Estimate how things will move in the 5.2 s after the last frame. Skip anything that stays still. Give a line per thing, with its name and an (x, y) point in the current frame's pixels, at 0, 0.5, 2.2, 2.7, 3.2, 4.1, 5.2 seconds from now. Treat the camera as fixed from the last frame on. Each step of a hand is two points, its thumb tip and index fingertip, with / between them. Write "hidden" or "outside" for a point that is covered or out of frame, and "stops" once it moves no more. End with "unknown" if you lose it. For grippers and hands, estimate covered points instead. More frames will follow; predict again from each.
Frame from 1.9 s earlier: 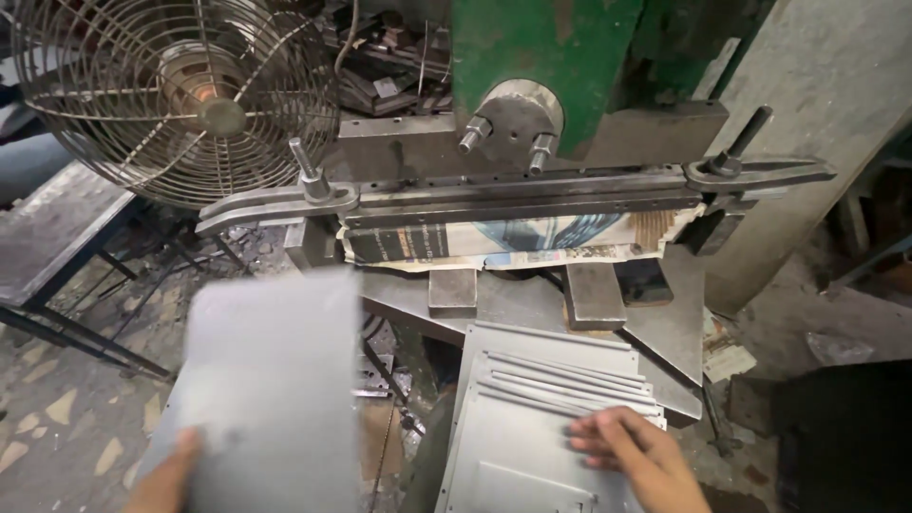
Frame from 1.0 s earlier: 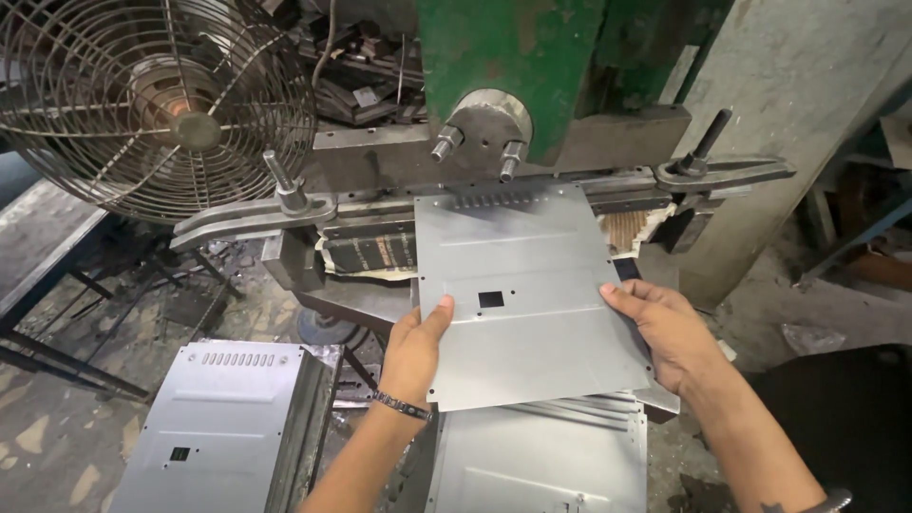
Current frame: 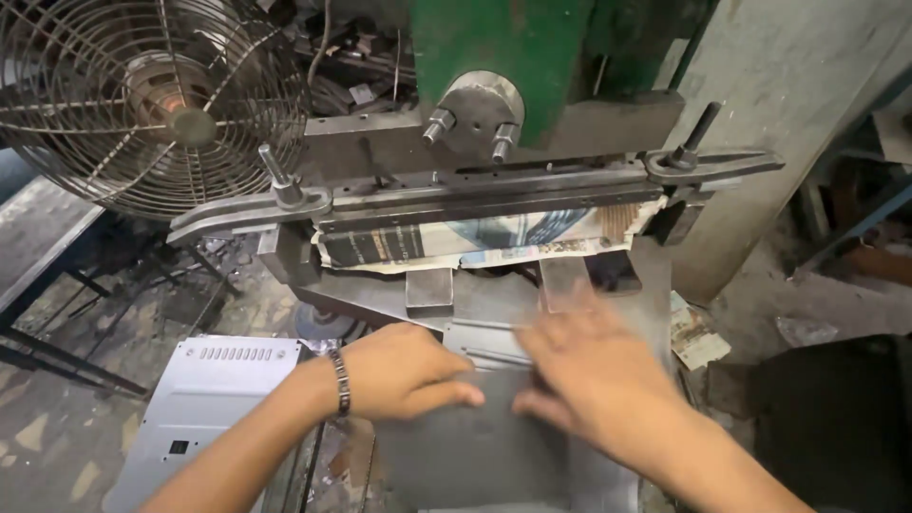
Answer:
grey vented metal panel: (477, 442) (512, 298) (516, 441) stops
grey vented metal panel: (211, 420) (211, 420) (211, 420) (215, 439) (217, 450) (529, 292) (524, 337)
left hand: (470, 380)/(441, 374) (445, 282)/(420, 273) (195, 288)/(210, 290) unknown
right hand: (521, 399)/(524, 331) (585, 281)/(574, 297) (698, 371)/(687, 371) (670, 401)/(652, 404) (577, 406)/(562, 418) (606, 289)/(593, 301) (615, 344)/(595, 339)

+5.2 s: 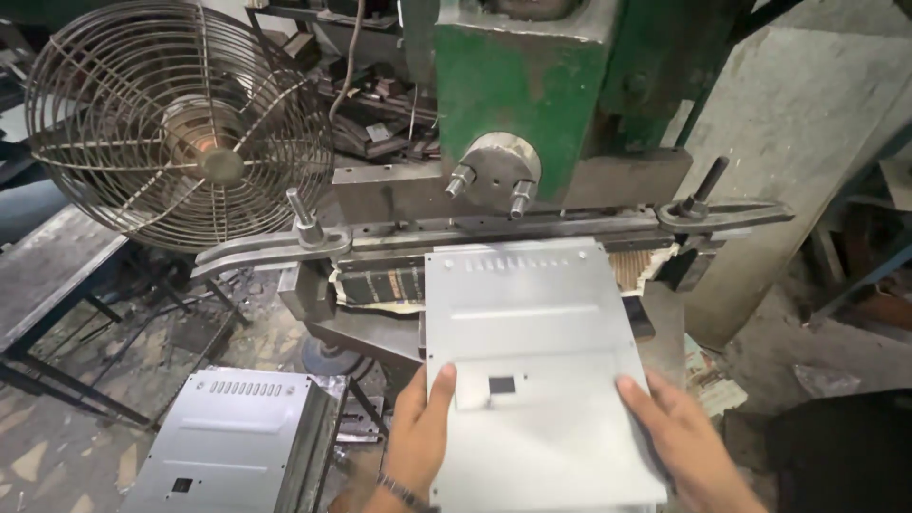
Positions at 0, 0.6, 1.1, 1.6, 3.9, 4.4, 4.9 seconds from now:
grey vented metal panel: (533, 373) (485, 453) (526, 350) (529, 323) (520, 496) stops
grey vented metal panel: (214, 453) (214, 453) (214, 453) (214, 453) hidden hidden (250, 449)
left hand: (446, 368)/(458, 355) (520, 423)/(489, 394) (443, 341)/(450, 335) (450, 319)/(456, 309) unknown
right hand: (623, 384)/(603, 378) (563, 472)/(564, 390) (600, 352)/(581, 355) (591, 315)/(580, 326) (663, 458)/(649, 463) (630, 445)/(615, 458) (568, 453)/(543, 458)

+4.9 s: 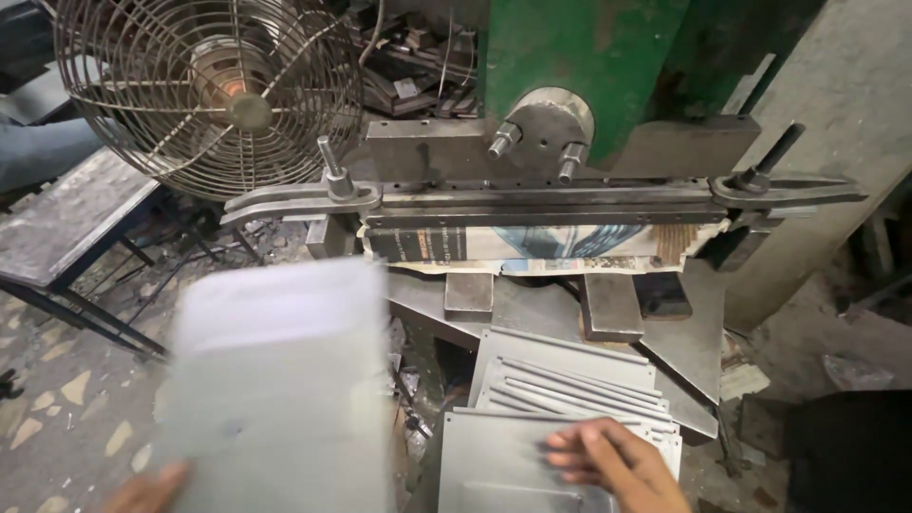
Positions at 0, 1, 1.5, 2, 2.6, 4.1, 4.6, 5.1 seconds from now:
grey vented metal panel: (278, 399) (584, 303) (580, 308) (556, 460) (571, 317) (615, 328) (580, 502) (580, 502)
left hand: (204, 480)/(212, 449) (498, 318)/(515, 329) (497, 325)/(503, 326) (464, 421)/(468, 400) (482, 296)/(495, 300) (493, 318)/(492, 297) unknown
right hand: (597, 430)/(569, 432) (655, 313)/(634, 320) (647, 319)/(632, 325) (583, 405)/(584, 319) (641, 294)/(625, 304) (654, 314)/(648, 316) (754, 444)/(732, 446) (636, 397)/(602, 399)

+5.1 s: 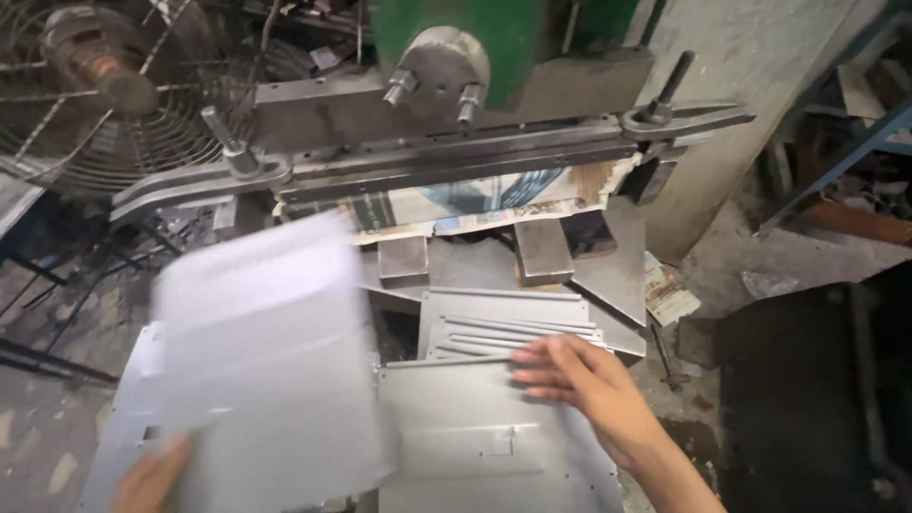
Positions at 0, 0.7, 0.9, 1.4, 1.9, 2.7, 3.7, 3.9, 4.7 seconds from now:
grey vented metal panel: hidden (481, 257) (483, 255) (480, 261) (449, 443) (484, 258) (484, 251) (488, 308) (473, 440)
right hand: (561, 342)/(533, 350) (563, 248)/(551, 254) (563, 246)/(550, 252) (547, 245)/(573, 201) (486, 387)/(494, 380) (548, 225)/(542, 242) (566, 236)/(563, 240) (593, 303)/(586, 306) (641, 355)/(621, 364)

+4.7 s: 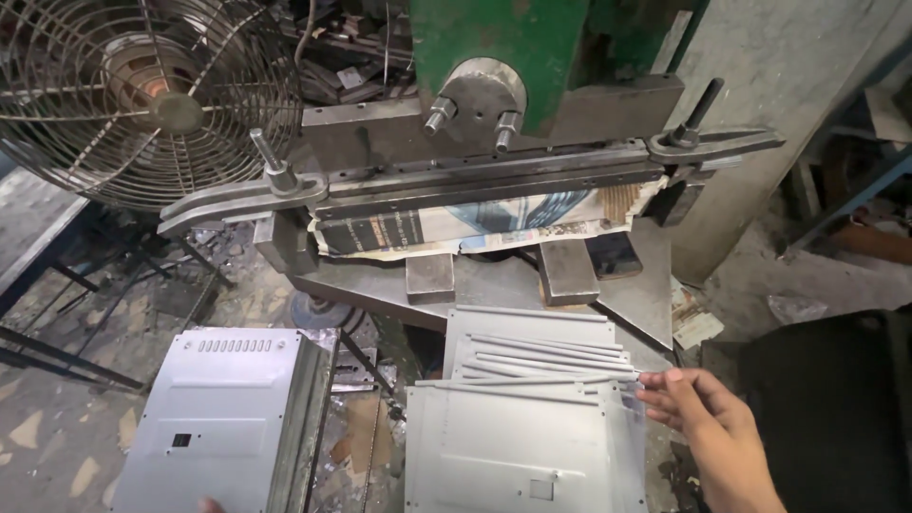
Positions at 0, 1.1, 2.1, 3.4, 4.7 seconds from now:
grey vented metal panel: (211, 425) (250, 421) (523, 272) (525, 324) (508, 276)
right hand: (677, 375)/(656, 383) (570, 396)/(545, 405) (595, 266)/(583, 274) (606, 314)/(583, 321) (594, 274)/(591, 281)

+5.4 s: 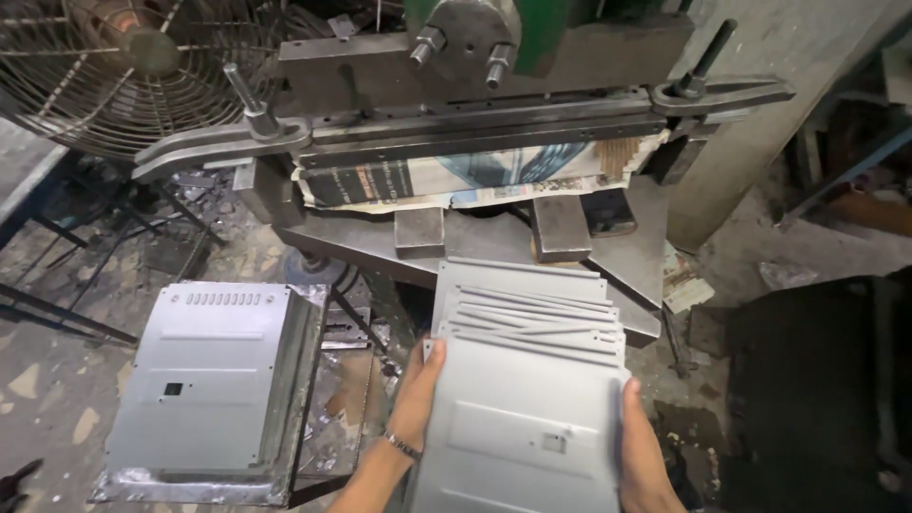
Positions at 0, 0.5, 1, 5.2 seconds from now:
grey vented metal panel: (520, 439) (517, 402) (518, 421) (499, 402)
grey vented metal panel: (200, 378) (200, 378) (200, 378) (318, 309)
stack of bent grey metal panels: (524, 356) (521, 375) (521, 387) (522, 347)
left hand: (438, 342)/(445, 333) (463, 306)/(421, 296) (476, 328)/(419, 303) (286, 458)/(268, 412)
right hand: (631, 381)/(609, 381) (603, 336)/(597, 340) (582, 350)/(590, 352) (516, 310)/(475, 323)

